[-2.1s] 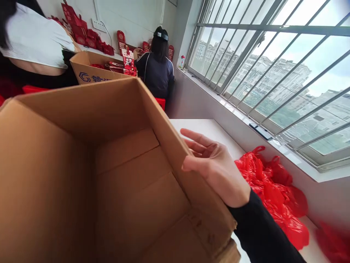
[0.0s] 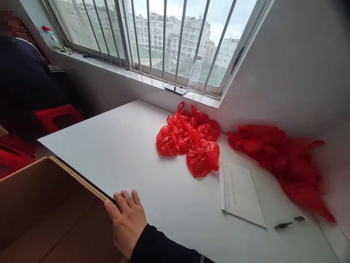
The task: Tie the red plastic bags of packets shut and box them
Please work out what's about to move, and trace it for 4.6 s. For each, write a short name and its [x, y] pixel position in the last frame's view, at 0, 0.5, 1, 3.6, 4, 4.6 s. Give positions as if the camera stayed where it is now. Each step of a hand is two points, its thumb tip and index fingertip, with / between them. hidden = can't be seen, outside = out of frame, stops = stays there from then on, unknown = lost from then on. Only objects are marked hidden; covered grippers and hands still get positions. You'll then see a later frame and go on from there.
open empty cardboard box: [55, 219] [95, 216] stops
red plastic bag of packets: [203, 158] [206, 156] [194, 181] [48, 246] stops
right hand: [112, 223]/[108, 204] [200, 157]/[206, 146] [196, 170]/[193, 167] [212, 205]/[208, 204] [211, 202]/[204, 201] [210, 197]/[202, 199]

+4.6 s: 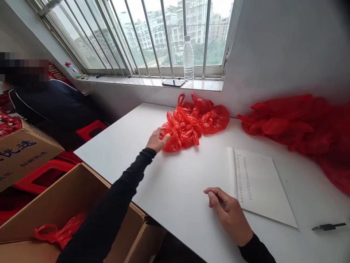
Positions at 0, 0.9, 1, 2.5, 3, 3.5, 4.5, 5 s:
red plastic bag of packets: [171, 139] [171, 157] [172, 159] [197, 180] [73, 224] [82, 228] hidden hidden
red plastic bag of packets: [189, 134] [189, 134] [189, 134] [189, 134] [189, 134] [189, 134] [191, 129] [199, 145]
left hand: [167, 134]/[165, 131] [170, 178]/[171, 181] [171, 181]/[174, 184] [186, 181]/[188, 179] [72, 204]/[72, 208] [81, 205]/[80, 207] [190, 140]/[188, 135] [190, 155]/[192, 157]
right hand: [210, 191]/[204, 193] [207, 192]/[201, 191] [211, 190]/[204, 188] [234, 181]/[229, 180] [227, 189]/[226, 188] [222, 193]/[223, 190] [214, 185]/[208, 185] [216, 185]/[210, 185]

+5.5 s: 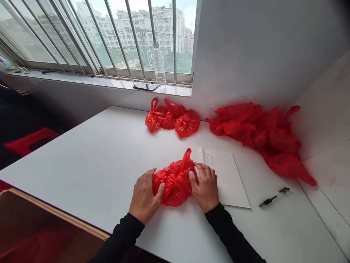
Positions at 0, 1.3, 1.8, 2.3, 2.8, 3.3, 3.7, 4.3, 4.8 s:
red plastic bag of packets: [174, 183] [178, 189] [172, 185] outside hidden hidden hidden hidden hidden
red plastic bag of packets: [155, 119] [155, 119] [155, 119] [155, 119] [155, 119] [154, 118] [155, 128] [147, 162] [177, 182]
left hand: [162, 184]/[159, 173] [164, 182]/[162, 170] [154, 187]/[158, 185] outside [40, 201]/[24, 201] [157, 131]/[155, 126] [161, 148]/[159, 145] [145, 159]/[144, 159] [172, 171]/[176, 165]
right hand: [193, 174]/[193, 164] [198, 176]/[196, 171] [201, 179]/[205, 169] [199, 183]/[204, 173] [198, 182]/[202, 172] [195, 178]/[193, 171] [196, 178]/[192, 171] [194, 181]/[188, 176] [199, 174]/[189, 168]

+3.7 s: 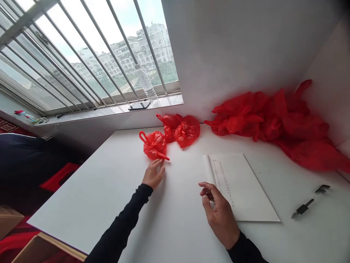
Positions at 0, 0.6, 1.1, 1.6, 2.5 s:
red plastic bag of packets: [155, 145] [150, 187] [180, 214] [177, 207] [182, 211]
left hand: [165, 165]/[163, 162] [148, 184]/[148, 184] [170, 202]/[175, 190] [165, 192]/[168, 183] [167, 192]/[169, 186]
right hand: [205, 196]/[199, 187] [203, 199]/[196, 194] [204, 195]/[193, 188] stops

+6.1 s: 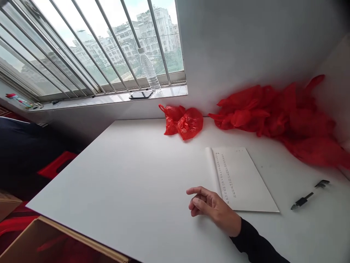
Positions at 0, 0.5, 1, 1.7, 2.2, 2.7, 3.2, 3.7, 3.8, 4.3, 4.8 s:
red plastic bag of packets: [190, 123] [190, 123] [188, 135] [184, 196] [182, 198] [193, 207] [195, 206] [191, 202] [194, 202] [179, 187] [194, 196]
left hand: [110, 192]/[106, 191] [168, 163]/[171, 159] [184, 159]/[183, 159] [168, 190]/[171, 184] [163, 192]/[166, 182] [173, 217]/[186, 215] [161, 228]/[165, 210] [184, 217]/[178, 184] [187, 208]/[182, 183] [172, 178]/[172, 173] [188, 189]/[186, 185]
right hand: [194, 198]/[187, 195] [194, 196]/[186, 194] [193, 197]/[186, 193] [203, 188]/[200, 174] [209, 182]/[207, 184] [214, 185]/[212, 166] [232, 170]/[226, 173] [218, 178]/[209, 169] [218, 178]/[209, 168] [214, 177]/[202, 171] [212, 182]/[204, 183]

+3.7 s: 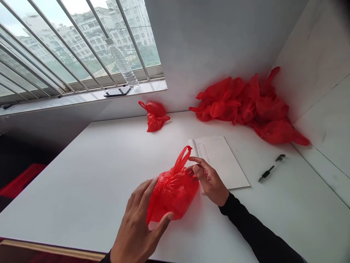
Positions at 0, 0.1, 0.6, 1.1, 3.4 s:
red plastic bag of packets: [173, 194] [175, 193] [162, 181] [177, 186] [167, 184]
left hand: [166, 209]/[159, 179] [169, 200]/[164, 178] [151, 174]/[153, 169] [167, 182]/[166, 178] [154, 185]/[154, 179]
right hand: [195, 167]/[188, 161] [195, 167]/[188, 160] [191, 167]/[182, 163] [189, 172]/[183, 174] [181, 196]/[178, 166]

